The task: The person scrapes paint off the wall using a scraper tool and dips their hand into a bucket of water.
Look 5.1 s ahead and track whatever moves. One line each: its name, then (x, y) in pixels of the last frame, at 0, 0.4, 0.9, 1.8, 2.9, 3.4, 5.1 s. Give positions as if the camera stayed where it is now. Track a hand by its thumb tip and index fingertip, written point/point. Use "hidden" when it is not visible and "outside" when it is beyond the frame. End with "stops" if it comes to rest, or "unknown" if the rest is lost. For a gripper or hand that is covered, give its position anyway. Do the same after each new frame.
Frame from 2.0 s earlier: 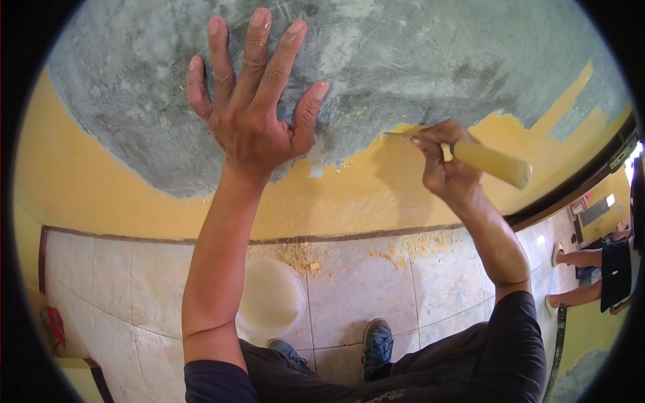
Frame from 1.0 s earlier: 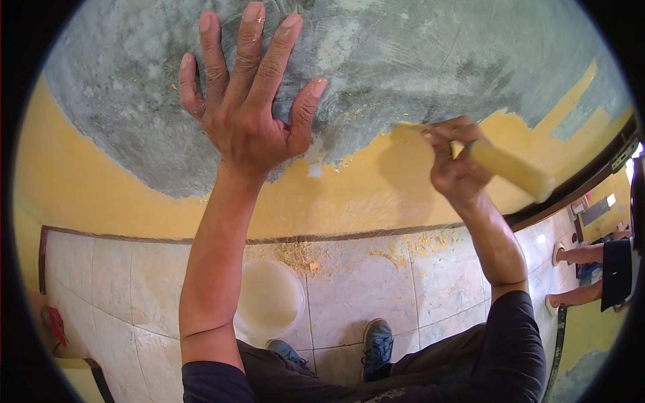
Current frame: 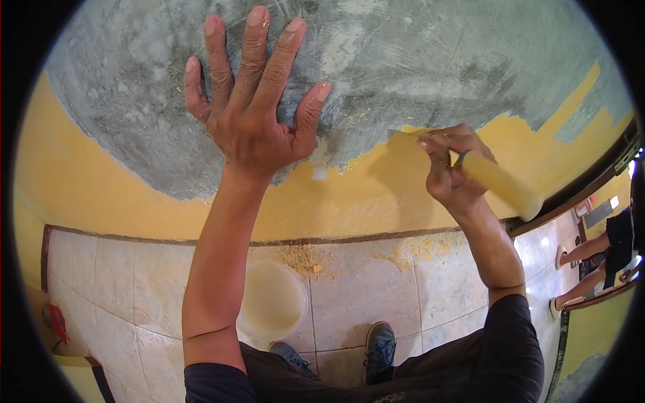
wooden-handled paint scraper: (470, 161) (448, 167) (421, 171) (449, 170) (431, 176) (421, 181) (445, 128)
right hand: (416, 150)/(416, 154) (411, 150)/(413, 160) (402, 155)/(406, 161) (410, 151)/(411, 159) (398, 158)/(402, 164) (383, 168)/(391, 173) (386, 126)/(379, 131)

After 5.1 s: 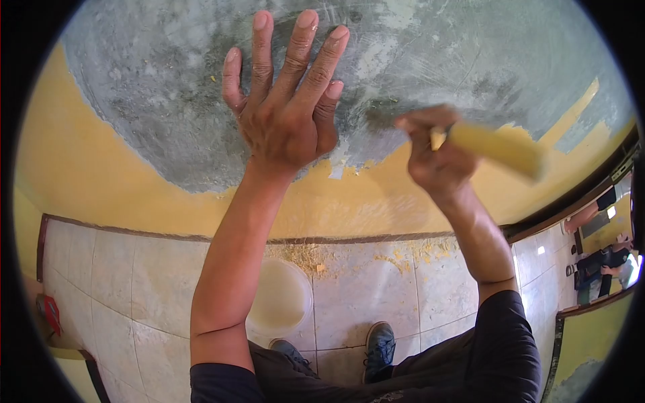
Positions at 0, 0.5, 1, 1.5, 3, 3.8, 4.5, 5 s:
wooden-handled paint scraper: (459, 135) (435, 137) (430, 150) (450, 171) (277, 266) (285, 281) (374, 241) (509, 141)
left hand: (338, 75)/(337, 33) (318, 71)/(335, 38) (308, 69)/(329, 43) (387, 186)/(396, 161) (280, 177)/(310, 163) (267, 314)/(270, 301) (253, 250)/(267, 236) (362, 66)/(367, 30)
right hand: (406, 131)/(400, 134) (390, 128)/(389, 130) (389, 146)/(378, 146) (398, 179)/(403, 175) (271, 276)/(271, 271) (282, 287)/(282, 283) (350, 256)/(350, 253) (478, 127)/(494, 131)

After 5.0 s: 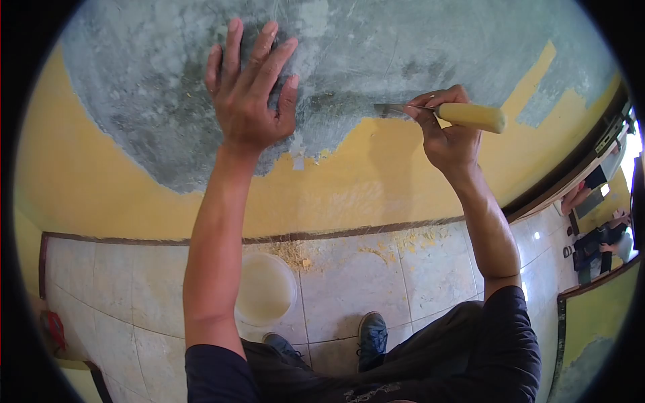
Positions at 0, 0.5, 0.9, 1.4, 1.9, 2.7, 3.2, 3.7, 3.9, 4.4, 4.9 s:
wooden-handled paint scraper: (443, 112) (431, 133) (426, 130) (434, 123) (416, 138) (409, 148) (425, 138) (417, 140) (420, 139) (392, 161) (414, 144)
right hand: (411, 104)/(426, 105) (400, 114)/(415, 113) (394, 115)/(409, 114) (395, 116)/(406, 114) (385, 125)/(399, 125) (384, 132)/(387, 139) (383, 133)/(394, 136) (380, 128)/(395, 130) (379, 127)/(399, 133) (371, 141)/(378, 145) (384, 131)/(390, 133)

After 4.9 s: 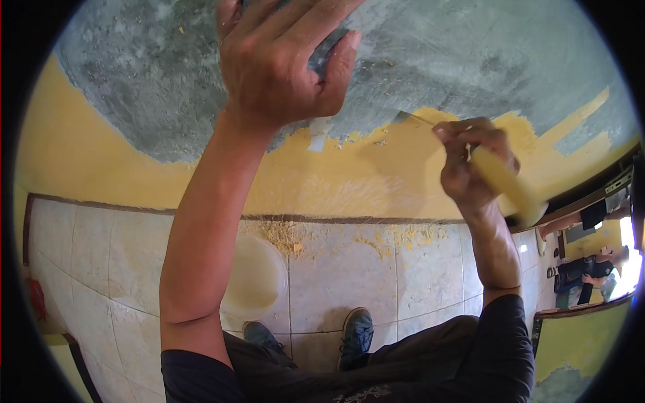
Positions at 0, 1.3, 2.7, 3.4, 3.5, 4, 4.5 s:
wooden-handled paint scraper: (478, 156) (448, 164) (423, 174) (410, 170) (431, 162) (396, 170) (424, 163)
right hand: (442, 128)/(455, 135) (417, 138)/(435, 149) (403, 146)/(416, 153) (382, 157)/(399, 159) (395, 142)/(413, 149) (375, 157)/(387, 162) (388, 138)/(404, 148)

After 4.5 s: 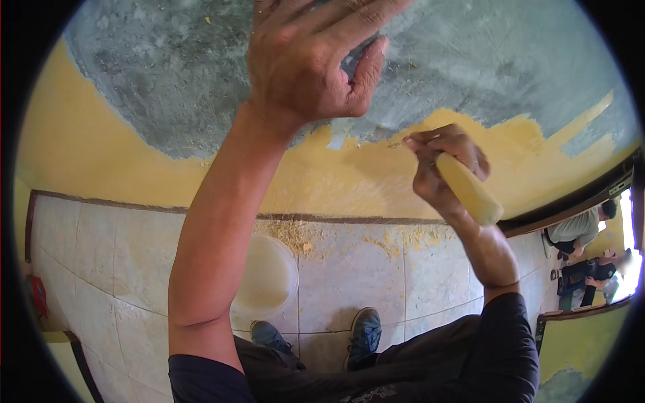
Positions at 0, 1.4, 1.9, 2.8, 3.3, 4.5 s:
wooden-handled paint scraper: (444, 162) (428, 164) (413, 167) (394, 172) (391, 163) (323, 106)
left hand: (380, 31)/outside (344, 54)/(382, 14) (342, 57)/(378, 16) (348, 66)/(381, 19) (359, 54)/(395, 23) (336, 117)/(331, 114)
right hand: (410, 137)/(426, 147) (391, 144)/(405, 150) (381, 154)/(398, 161) (371, 152)/(389, 160) (369, 151)/(382, 158) (425, 185)/(430, 158)

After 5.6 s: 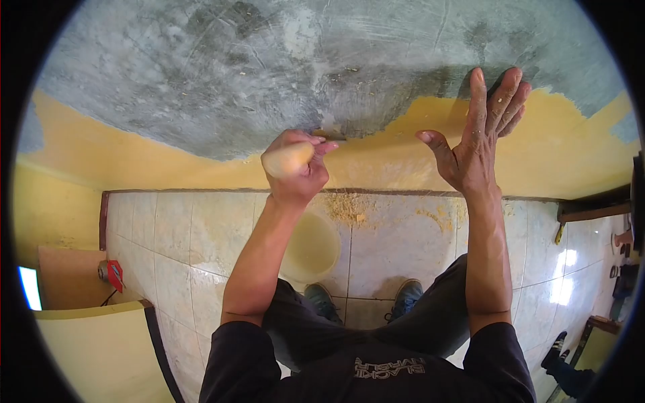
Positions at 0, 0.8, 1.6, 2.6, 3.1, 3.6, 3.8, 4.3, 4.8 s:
wooden-handled paint scraper: (305, 150) (310, 157) (293, 155) (312, 149) (313, 155) (293, 156) (294, 156) (308, 158) (305, 156)
left hand: (305, 146)/(308, 142) (320, 146)/(318, 150) (308, 145)/(308, 144) (322, 146)/(326, 147) (321, 142)/(325, 143) (319, 138)/(307, 139) (323, 142)/(320, 144) (330, 144)/(326, 147) (317, 149)/(314, 152)
right hand: (415, 130)/(476, 69) (407, 135)/(468, 72) (399, 141)/(454, 73) (404, 147)/(448, 82) unknown

